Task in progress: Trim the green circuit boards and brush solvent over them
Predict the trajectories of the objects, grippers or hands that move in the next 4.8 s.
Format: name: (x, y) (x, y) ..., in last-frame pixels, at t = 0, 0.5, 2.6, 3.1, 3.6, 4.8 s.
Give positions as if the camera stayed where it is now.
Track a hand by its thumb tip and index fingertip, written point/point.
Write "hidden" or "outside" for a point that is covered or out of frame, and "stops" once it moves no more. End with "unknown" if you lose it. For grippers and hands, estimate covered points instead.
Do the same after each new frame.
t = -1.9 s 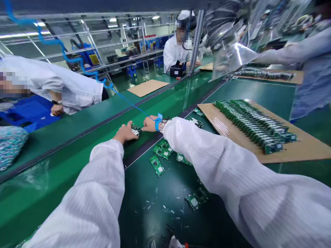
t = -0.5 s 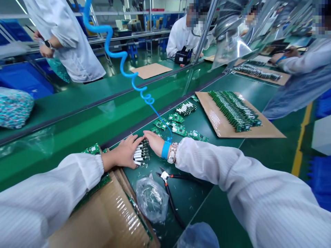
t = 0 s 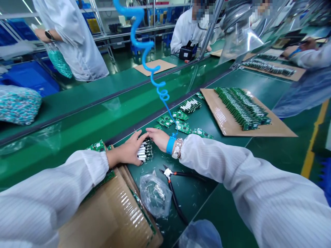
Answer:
left hand: (141, 163)/(147, 133) (140, 164)/(146, 135) (140, 161)/(143, 142) (139, 161)/(144, 144) (139, 162)/(144, 143) (142, 163)/(149, 138)

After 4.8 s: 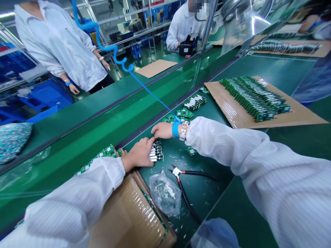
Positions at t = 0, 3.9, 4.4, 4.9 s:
stack of green circuit boards: (156, 151) hidden outside outside
black and orange side cutters: (183, 178) (187, 237) (209, 227) (197, 241)
right hand: (151, 135)/(152, 133) outside outside outside

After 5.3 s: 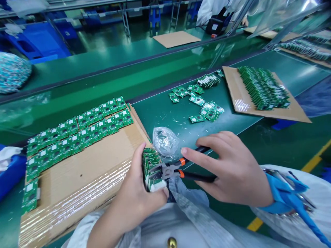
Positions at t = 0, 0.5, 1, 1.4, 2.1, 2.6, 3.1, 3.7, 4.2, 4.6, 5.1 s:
stack of green circuit boards: (154, 171) (159, 171) (163, 169) (167, 179) (165, 183) (163, 181) (163, 185) (165, 185) (169, 184) (170, 184) (166, 194)
black and orange side cutters: (183, 169) (186, 166) (191, 163) (192, 163) (199, 172) (195, 170) (197, 169) (193, 172) (195, 172) (194, 173) (206, 170)
left hand: (171, 184)/(146, 143) (173, 186)/(154, 146) (182, 181)/(159, 143) (182, 183)/(175, 156) (176, 212)/(164, 154) (176, 203)/(159, 152) (172, 208)/(158, 154) (177, 207)/(160, 154) (184, 204)/(163, 155) (185, 208)/(172, 160) (176, 228)/(153, 157)
right hand: (194, 167)/(182, 151) (199, 161)/(185, 151) (205, 160)/(190, 146) (206, 168)/(191, 150) (215, 171)/(197, 154) (209, 168)/(192, 152) (219, 164)/(193, 152) (212, 167)/(192, 156) (209, 171)/(194, 157) (210, 174)/(193, 159) (222, 168)/(203, 152)

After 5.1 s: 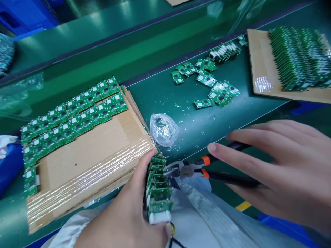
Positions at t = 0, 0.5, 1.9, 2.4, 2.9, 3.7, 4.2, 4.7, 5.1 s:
stack of green circuit boards: (159, 189) (158, 196) (157, 193) (157, 191) (158, 189) (160, 188) (166, 189) (162, 194) (163, 192)
black and orange side cutters: (206, 167) (201, 183) hidden (187, 171) (186, 168) (180, 168) (189, 168) (198, 168) (189, 165)
left hand: (166, 222)/(148, 149) (162, 233)/(148, 149) (161, 228)/(143, 148) (164, 225)/(144, 147) (173, 218)/(143, 147) (176, 215)/(147, 147) (179, 225)/(158, 155) (172, 231)/(149, 150) (177, 227)/(149, 150)
right hand: (226, 166)/(204, 147) (221, 181)/(197, 164) unknown

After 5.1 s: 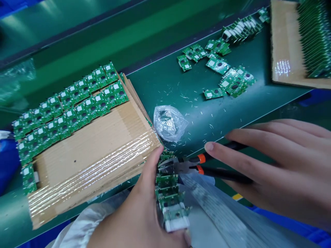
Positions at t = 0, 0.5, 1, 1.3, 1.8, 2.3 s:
stack of green circuit boards: (170, 192) (172, 189) (168, 189) (169, 197) (168, 199) (169, 196)
black and orange side cutters: (201, 165) (197, 163) (210, 155) (204, 161) (208, 161) (198, 158)
left hand: (187, 230)/(154, 146) (192, 223)/(156, 145) (185, 226)/(155, 147) (187, 236)/(161, 146) (166, 205)/(146, 151) (169, 201)/(148, 147)
right hand: (224, 162)/(205, 148) (217, 168)/(200, 148) (229, 161)/(211, 138) (229, 158)/(208, 144) (232, 161)/(214, 146) (216, 162)/(203, 142)

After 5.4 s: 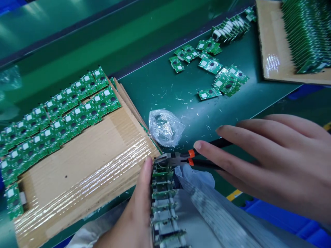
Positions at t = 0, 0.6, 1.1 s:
left hand: (174, 230)/(142, 152) (165, 222)/(137, 156) (150, 185)/(136, 155)
right hand: (213, 160)/(199, 146) (216, 166)/(194, 143) (226, 155)/(194, 145)

